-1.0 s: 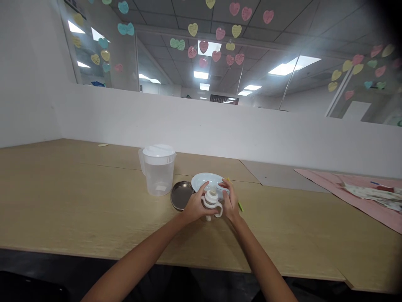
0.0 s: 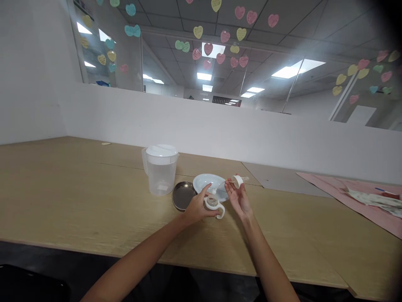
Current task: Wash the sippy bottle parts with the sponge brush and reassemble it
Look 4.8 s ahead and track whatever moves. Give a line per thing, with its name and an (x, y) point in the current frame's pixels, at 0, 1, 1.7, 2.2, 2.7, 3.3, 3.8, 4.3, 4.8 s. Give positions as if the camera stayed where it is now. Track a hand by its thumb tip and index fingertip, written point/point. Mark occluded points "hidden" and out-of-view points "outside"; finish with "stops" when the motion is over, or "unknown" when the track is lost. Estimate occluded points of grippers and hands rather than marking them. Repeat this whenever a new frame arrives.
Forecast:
white screw collar: (238, 181) (220, 190) (224, 190) (224, 190) (233, 186) hidden hidden hidden hidden
thin straw with white weight: (221, 186) (213, 189) hidden hidden hidden hidden hidden hidden hidden
clear pitcher with white lid: (162, 169) (162, 169) (162, 169) (162, 169) (162, 169) (161, 169) (161, 168) (176, 171) (177, 171)
left hand: (220, 214)/(211, 184) (220, 214)/(212, 185) (226, 192)/(225, 187) (223, 187)/(222, 185) (203, 181)/(201, 179) (175, 168)/(150, 161) (168, 167)/(147, 159) (191, 185)/(180, 164) (191, 185)/(181, 166)
right hand: (242, 183)/(234, 175) (220, 191)/(217, 191) (223, 194)/(226, 182) (224, 195)/(224, 184) (227, 187)/(236, 181) (220, 193)/(222, 195) (221, 193)/(224, 189) (223, 193)/(228, 182) (223, 193)/(228, 184)

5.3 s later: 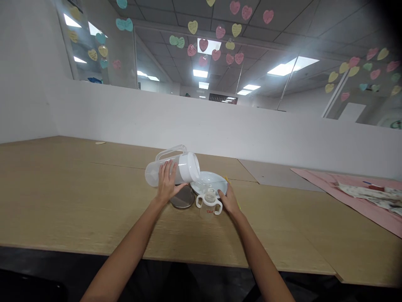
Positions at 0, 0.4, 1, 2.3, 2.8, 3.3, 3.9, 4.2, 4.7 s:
clear sippy bottle body: (209, 207) (209, 207) (209, 207) (209, 207) (209, 207) (209, 207) (209, 207) (217, 205) (218, 209)
white two-handled ring: (210, 200) (210, 200) (210, 200) (210, 200) (210, 200) (210, 200) (210, 200) (197, 215) (197, 194)
clear pitcher with white lid: (173, 170) (176, 164) (188, 176) (157, 169) stops
yellow sponge brush with green handle: (227, 180) (227, 180) (227, 180) (230, 189) (233, 189) (235, 185) (225, 189) (227, 190) (221, 196)
left hand: (187, 183)/(176, 164) (183, 178)/(161, 159) (192, 195)/(182, 171) (182, 176)/(171, 164) (210, 184)/(208, 194) (211, 190)/(207, 194) (209, 187)/(208, 189) (203, 214)/(198, 214) (197, 193)/(195, 200)
right hand: (220, 190)/(223, 181) (220, 190)/(223, 181) (219, 190)/(223, 180) (234, 197)/(234, 195) (234, 196)/(237, 186) (238, 188)/(243, 186) (226, 196)/(227, 202) (225, 205)/(226, 199) (224, 211)/(221, 204)

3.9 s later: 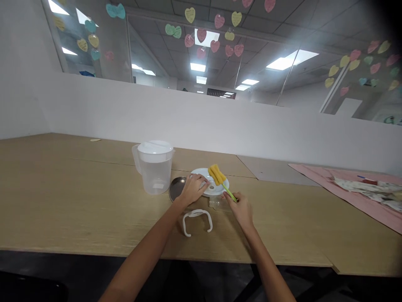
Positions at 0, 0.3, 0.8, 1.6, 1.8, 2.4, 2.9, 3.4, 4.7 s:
clear sippy bottle body: (217, 202) (218, 202) (219, 206) (215, 210) (213, 211) stops
white two-handled ring: (197, 215) (197, 213) (197, 192) (211, 199) (211, 197) (211, 196) (215, 198) stops
yellow sponge brush with green handle: (224, 185) (227, 187) (221, 193) (213, 191) (210, 190) (230, 177) (245, 168) (240, 167) (234, 170)
left hand: (209, 184)/(208, 185) (203, 211)/(198, 211) (196, 191)/(194, 198) (211, 204)/(212, 196) (210, 203)/(212, 196) (208, 200)/(211, 196) (216, 205)/(217, 198) (217, 200)/(210, 182) (201, 184)/(201, 177)
right hand: (226, 193)/(227, 198) (224, 202)/(225, 195) (224, 207)/(221, 201) unknown

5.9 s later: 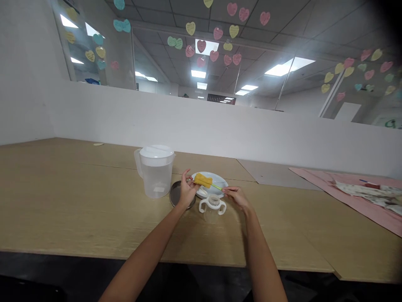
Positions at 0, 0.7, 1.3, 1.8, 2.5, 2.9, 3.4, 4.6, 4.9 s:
thin straw with white weight: (194, 181) (195, 176) (195, 178) (196, 177) (184, 199) (182, 196) (179, 192) stops
yellow sponge brush with green handle: (213, 185) (216, 182) (218, 192) (222, 183) (224, 177) (225, 181) (224, 185) (218, 182) (219, 182)
left hand: (201, 184)/(190, 170) (199, 180)/(189, 170) (194, 179)/(188, 172) (193, 177)/(192, 172) (187, 182)/(183, 176) (187, 183)/(189, 179) (206, 184)/(205, 184) (196, 185)/(200, 177) (198, 188)/(205, 182)
right hand: (223, 190)/(222, 190) (226, 188)/(225, 189) (228, 195)/(228, 196) (231, 190)/(231, 190) (233, 186)/(234, 184) (234, 183)/(235, 184) stops

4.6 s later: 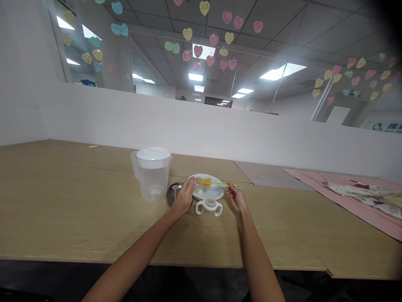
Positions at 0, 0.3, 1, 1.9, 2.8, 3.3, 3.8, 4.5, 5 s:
clear bottle cap: (199, 184) (199, 183) (202, 187) (183, 184) hidden hidden hidden hidden hidden
yellow sponge brush with green handle: (215, 184) (215, 184) (215, 187) (225, 178) (214, 187) (214, 187) (213, 187) (215, 188) (214, 184)
left hand: (193, 187)/(197, 179) (194, 190)/(201, 184) (196, 190)/(200, 180) (183, 184)/(182, 171) (189, 189)/(191, 185) (200, 194)/(200, 188) (193, 187)/(194, 183) (196, 189)/(198, 185) (195, 186)/(195, 183)
right hand: (230, 184)/(229, 186) (230, 184)/(229, 186) (229, 185)/(228, 186) (239, 185)/(241, 186) (227, 185)/(226, 187) unknown

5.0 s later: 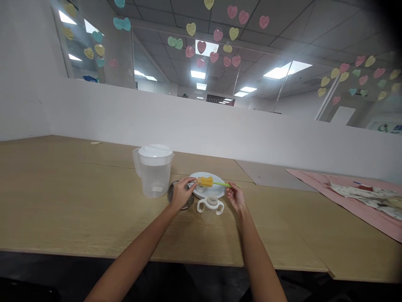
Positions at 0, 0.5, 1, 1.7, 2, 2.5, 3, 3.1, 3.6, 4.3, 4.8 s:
white screw collar: (200, 186) (200, 186) (202, 189) (206, 193) (204, 192) (201, 187) (204, 187) (200, 184) (195, 184) (186, 193) (186, 193)
clear silicone nipple: (195, 182) (187, 190) hidden hidden hidden hidden hidden hidden hidden hidden hidden
yellow sponge brush with green handle: (215, 183) (223, 186) (215, 188) (218, 188) (219, 189) (218, 188) (219, 187) (219, 186) (224, 177) (221, 181) (221, 182)
left hand: (196, 184)/(196, 181) (186, 187)/(186, 191) (188, 193)/(187, 193) (203, 196)/(207, 189) (203, 194)/(203, 189) (200, 192)/(201, 181) (202, 193)/(202, 182) (199, 190)/(198, 179) (196, 191)/(196, 181) (188, 196)/(188, 188) (185, 192)/(187, 190)
right hand: (230, 183)/(231, 185) (238, 181)/(234, 186) (228, 181)/(225, 187) unknown

